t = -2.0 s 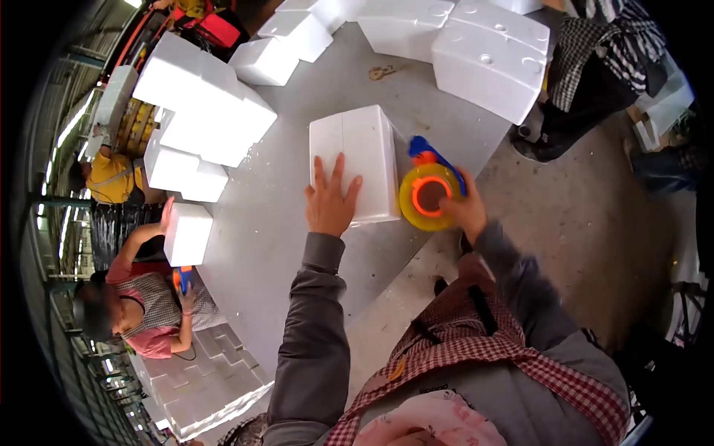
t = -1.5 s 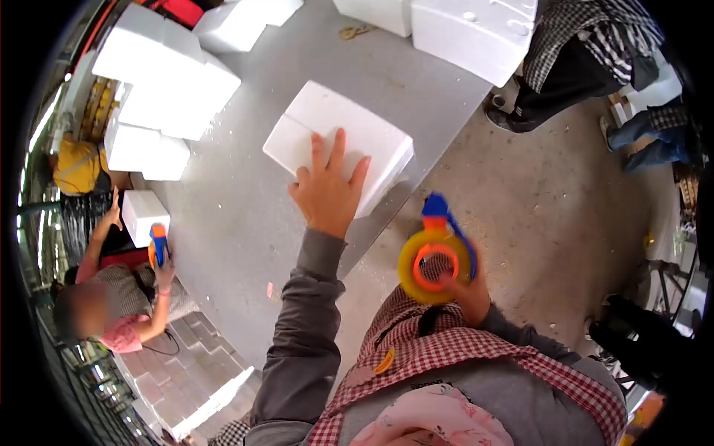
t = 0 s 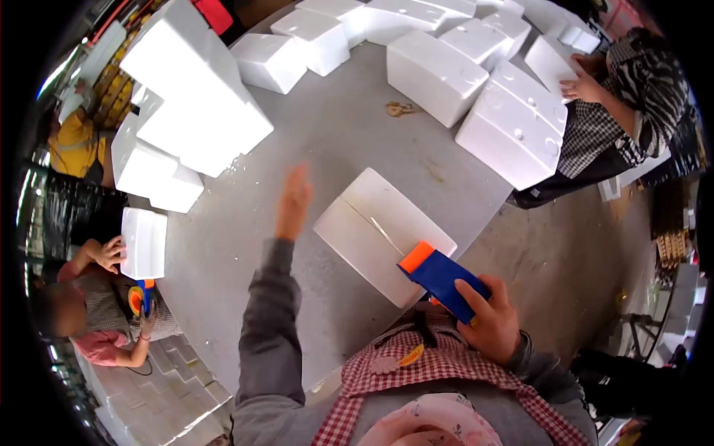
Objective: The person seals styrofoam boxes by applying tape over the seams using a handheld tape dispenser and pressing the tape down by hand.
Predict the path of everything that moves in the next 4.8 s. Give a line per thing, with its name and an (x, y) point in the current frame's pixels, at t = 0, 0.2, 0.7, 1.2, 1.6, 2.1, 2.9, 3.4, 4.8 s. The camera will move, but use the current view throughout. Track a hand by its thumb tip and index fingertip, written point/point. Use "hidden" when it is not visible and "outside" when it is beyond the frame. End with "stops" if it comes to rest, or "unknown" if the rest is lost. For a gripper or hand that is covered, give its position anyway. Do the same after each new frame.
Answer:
blue and orange tape dispenser: (444, 281) (476, 281) (479, 211) (457, 305) (455, 380) (495, 259) (493, 207) (526, 174) (473, 213)
white styrofoam box: (383, 235) (385, 219) (399, 161) (410, 214) (388, 264) (381, 256) (217, 336) (240, 400) (240, 400)
white styrofoam box: (508, 138) (508, 138) (508, 138) (508, 138) (508, 138) (508, 138) (508, 138) (447, 158) (365, 224)
left hand: (327, 200)/(328, 184) (318, 199)/(327, 186) (365, 153)/(357, 133) (411, 239)/(384, 214) (425, 257)/(409, 225) (348, 320)/(338, 296) (226, 297)/(214, 288) (404, 129)/(396, 135) (290, 241)/(265, 233)
right hand: (461, 320)/(464, 285) (478, 315)/(489, 282) (484, 226)/(491, 204) (465, 323)/(475, 290) (459, 393)/(470, 354) (509, 282)/(494, 260) (523, 229)/(494, 194) (537, 191)/(520, 169) (519, 236)/(501, 202)

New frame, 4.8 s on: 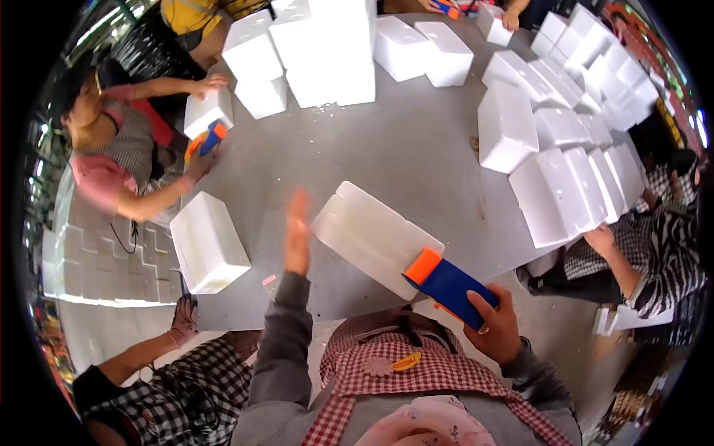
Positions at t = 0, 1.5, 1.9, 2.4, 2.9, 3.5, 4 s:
blue and orange tape dispenser: (450, 288) (404, 331) (339, 345) (387, 338) (397, 309) (452, 295) (429, 289)
white styrofoam box: (376, 239) (376, 266) (379, 274) (374, 257) (374, 257) (416, 238) (435, 256)
left hand: (316, 216)/(301, 197) (393, 292)/(396, 268) (383, 289)/(388, 263) (361, 292)/(367, 300) (343, 194)/(345, 181) (393, 208)/(391, 178) (401, 259)/(410, 229)
right hand: (470, 323)/(471, 295) (401, 350)/(425, 334) (343, 350)/(353, 327) (394, 368)/(405, 353) (401, 347)/(410, 317) (448, 316)/(473, 299) (426, 305)/(446, 290)

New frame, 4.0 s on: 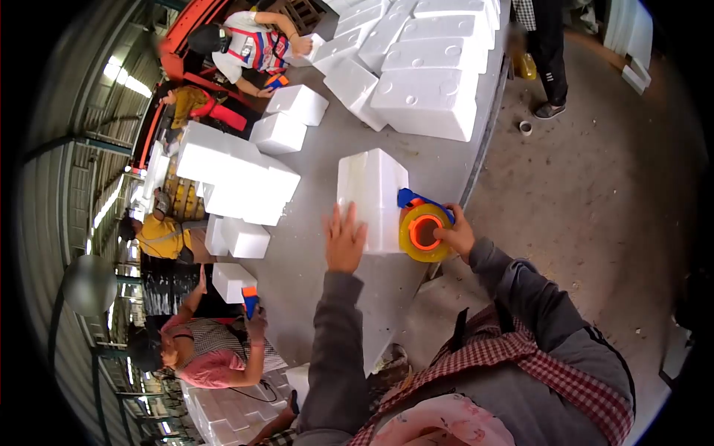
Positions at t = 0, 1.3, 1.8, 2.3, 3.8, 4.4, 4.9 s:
blue and orange tape dispenser: (425, 225) (326, 286) (491, 92) (446, 155) (462, 180) (443, 215) (451, 288)
white styrofoam box: (371, 202) (314, 278) (294, 308) stops
white styrofoam box: (425, 105) (425, 105) (425, 105) (389, 187) (374, 198) (391, 181) (375, 217)
left hand: (362, 228)/(344, 208) (333, 320)/(332, 308) (363, 161)/(355, 154) (348, 209)/(354, 206) (354, 208)/(349, 190) (359, 177)/(346, 168) (386, 233)/(361, 218)
right hand: (434, 236)/(443, 211) (358, 274)/(346, 272) (498, 113)/(480, 95) (460, 164)/(446, 150) (495, 195)/(465, 169) (451, 222)/(463, 198) (460, 301)/(472, 269)

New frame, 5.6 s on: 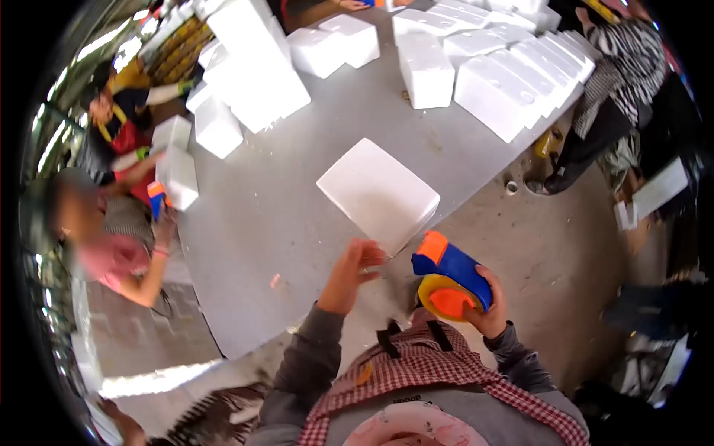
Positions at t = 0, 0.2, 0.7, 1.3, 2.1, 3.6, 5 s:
blue and orange tape dispenser: (452, 277) (440, 261) (421, 218) (450, 257) (421, 243) (410, 172) (398, 103)
white styrofoam box: (378, 195) (378, 195) (378, 195) (378, 192) (394, 168) (334, 195) (227, 255)
white styrofoam box: (491, 99) (491, 99) (491, 99) (491, 99) (491, 99) (491, 99) (378, 131)
left hand: (357, 236)/(367, 233) (390, 228)/(405, 235) (332, 153)/(331, 151) (344, 179)/(349, 161) (365, 173)/(344, 155) (351, 231)/(326, 221) (400, 153)/(385, 154)
right hand: (459, 309)/(465, 276) (462, 290)/(466, 262) (444, 261)/(437, 217) (459, 288)/(463, 259) (421, 263)/(442, 244) (431, 195)/(415, 183) (415, 103)/(404, 101)

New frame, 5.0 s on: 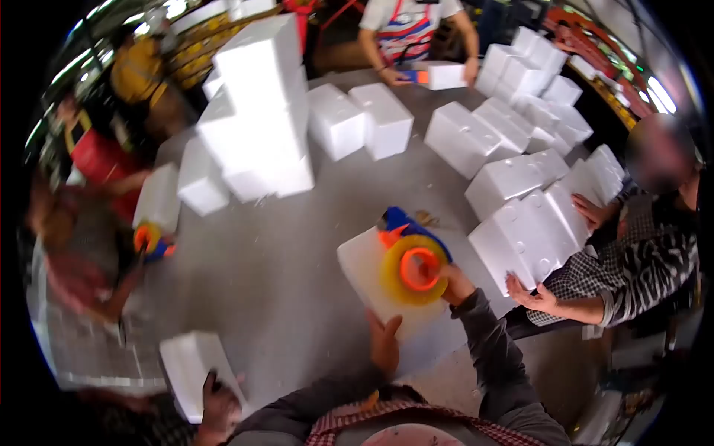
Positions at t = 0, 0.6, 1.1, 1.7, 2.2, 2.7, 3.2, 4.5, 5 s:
blue and orange tape dispenser: (414, 259) (380, 373) (430, 368) (435, 356) (386, 372) (371, 418) (313, 417) (420, 412) (405, 397)
white styrofoam box: (382, 279) (306, 369) (364, 329) (377, 328) (378, 320) (353, 371) (348, 364) (357, 347) (376, 328)
left hand: (398, 317)/(381, 301) (298, 361)/(327, 360) (310, 306)/(308, 305) (368, 320)/(375, 296) (364, 303)/(359, 278) (357, 385)/(346, 362) (358, 369)/(363, 345) (303, 322)/(312, 301) (355, 323)/(353, 296)
right hand: (433, 269)/(421, 255) (410, 393)/(414, 365) (461, 392)/(453, 367) (441, 376)/(458, 351) (395, 385)/(417, 371) (370, 429)/(394, 417) (318, 422)/(327, 402) (432, 434)/(434, 419) (406, 407)/(432, 389)

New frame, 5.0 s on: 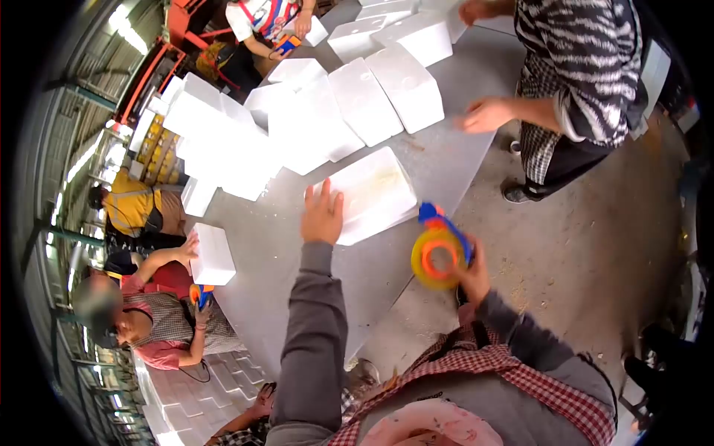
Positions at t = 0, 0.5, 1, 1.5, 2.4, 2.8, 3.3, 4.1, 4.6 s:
blue and orange tape dispenser: (441, 248) (426, 328) (388, 345) (369, 251) (335, 176) (360, 179) (327, 220) (378, 215) (415, 187)
white styrofoam box: (364, 196) (367, 261) (355, 277) (318, 283) (288, 377) (288, 377) (288, 377) hidden hidden
white styrofoam box: (298, 132) (298, 132) (298, 132) (298, 132) (288, 159) (332, 235) (274, 249) (318, 225) (341, 182)
left hand: (341, 201)/(326, 182) (383, 264)/(360, 245) (380, 263)/(364, 237) (290, 295)/(291, 295) (270, 173)/(280, 174) (343, 246)/(342, 255) (279, 236)/(291, 230) (317, 244)/(306, 218) (328, 172)/(329, 153)
right hand: (447, 257)/(462, 226) (437, 336)/(453, 310) (405, 354)/(396, 327) (388, 258)/(369, 261) (350, 175)/(340, 174) (372, 173)/(360, 184) (368, 225)/(329, 202) (420, 232)/(384, 210) (429, 200)/(435, 174)

